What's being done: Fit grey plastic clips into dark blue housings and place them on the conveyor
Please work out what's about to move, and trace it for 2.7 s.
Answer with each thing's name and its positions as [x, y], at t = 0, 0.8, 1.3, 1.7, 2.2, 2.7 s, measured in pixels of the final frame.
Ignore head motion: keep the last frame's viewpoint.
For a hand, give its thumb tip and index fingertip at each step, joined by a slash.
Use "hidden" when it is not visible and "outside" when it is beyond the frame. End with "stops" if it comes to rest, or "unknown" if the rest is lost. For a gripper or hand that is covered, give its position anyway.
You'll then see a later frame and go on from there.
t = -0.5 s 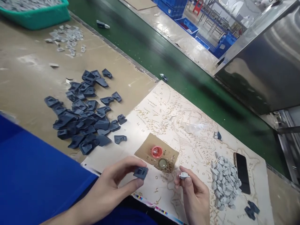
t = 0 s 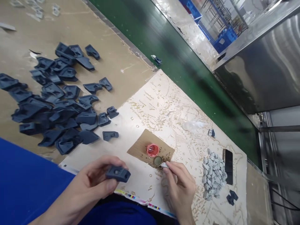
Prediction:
dark blue plastic housing: [118, 174] [144, 199] [233, 211] stops
dark blue plastic housing: [110, 135] hidden hidden hidden [118, 176] [125, 174]
small grey plastic clip: [164, 165] [152, 214] [191, 217] [218, 219] [162, 165] [160, 163]
right hand: [166, 167]/[163, 163] [147, 207]/[148, 201] outside/[242, 222] [214, 216]/[211, 208] [164, 167]/[161, 164] [162, 166]/[160, 163]

